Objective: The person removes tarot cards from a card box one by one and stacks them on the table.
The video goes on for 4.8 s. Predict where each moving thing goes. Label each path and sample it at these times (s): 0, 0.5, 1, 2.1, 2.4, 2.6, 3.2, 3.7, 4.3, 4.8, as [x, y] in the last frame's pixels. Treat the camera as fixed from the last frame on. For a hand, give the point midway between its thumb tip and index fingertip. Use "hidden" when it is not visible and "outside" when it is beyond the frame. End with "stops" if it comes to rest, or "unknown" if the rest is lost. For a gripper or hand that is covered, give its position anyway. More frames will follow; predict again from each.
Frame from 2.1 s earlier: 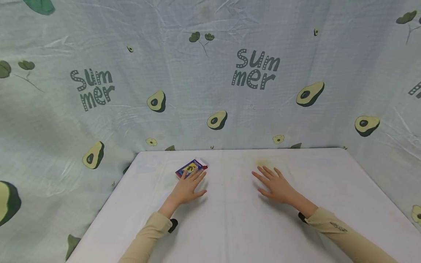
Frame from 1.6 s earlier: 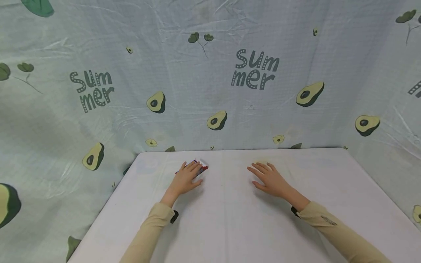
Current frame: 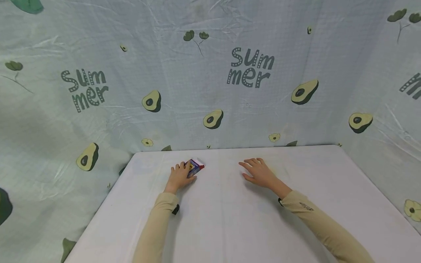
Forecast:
purple tarot card box: [189, 169] [188, 171] [189, 172] [199, 176] [199, 179] [200, 183] [204, 192] [215, 191] [218, 191] [219, 192]
left hand: [191, 169] [189, 169] [189, 171] [201, 175] [202, 178] [202, 182] [207, 191] [217, 192] [221, 191] [221, 191]
right hand: [239, 169] [238, 169] [239, 170] [240, 177] [242, 178] [243, 179] [244, 178] [243, 178] [240, 181] [237, 183]

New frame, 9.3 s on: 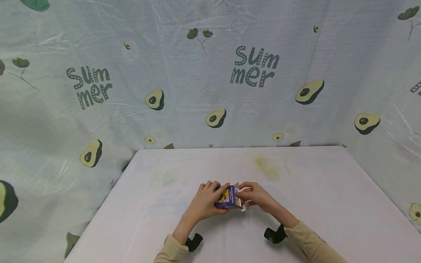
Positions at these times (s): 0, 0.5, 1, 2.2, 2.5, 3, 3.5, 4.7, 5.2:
tarot card with yellow and light blue picture: [239, 197] [239, 198] [239, 197] [241, 196] [243, 195] [247, 196] [251, 195] [260, 177] [260, 175]
right hand: [233, 192] [235, 192] [238, 192] [247, 187] [250, 187] [255, 188] [263, 188] [270, 184] [269, 181]

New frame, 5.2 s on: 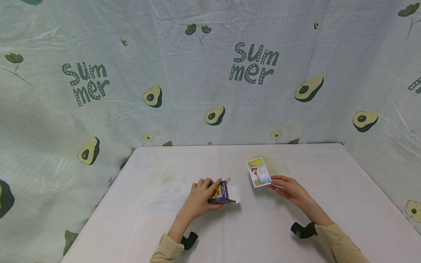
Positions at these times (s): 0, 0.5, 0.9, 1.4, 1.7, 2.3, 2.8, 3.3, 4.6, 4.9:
right hand: [268, 179] [270, 177] [269, 175] [271, 175] [271, 175] [271, 176] [272, 177] [273, 176] [258, 182] [256, 184]

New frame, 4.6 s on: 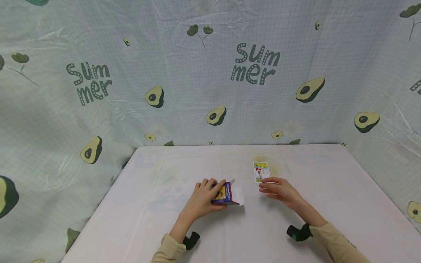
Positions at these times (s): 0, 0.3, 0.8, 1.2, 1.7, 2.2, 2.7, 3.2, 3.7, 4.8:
right hand: [259, 182] [257, 184] [251, 185] [247, 185] [241, 189] [238, 191] [237, 190] [236, 192] [235, 194] [239, 193]

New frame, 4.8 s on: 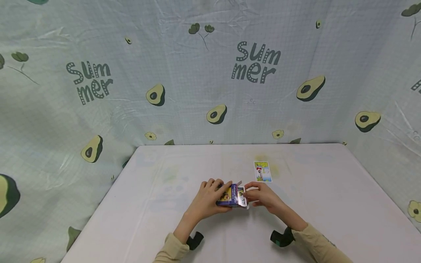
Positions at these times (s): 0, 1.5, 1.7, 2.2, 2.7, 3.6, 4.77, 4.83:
tarot card with dark blue picture: [242, 197] [243, 194] [244, 193] [247, 194] [249, 194] [254, 189] [262, 181] [262, 179]
right hand: [240, 191] [247, 186] [249, 186] [253, 185] [258, 185] [266, 183] [274, 179] [274, 179]

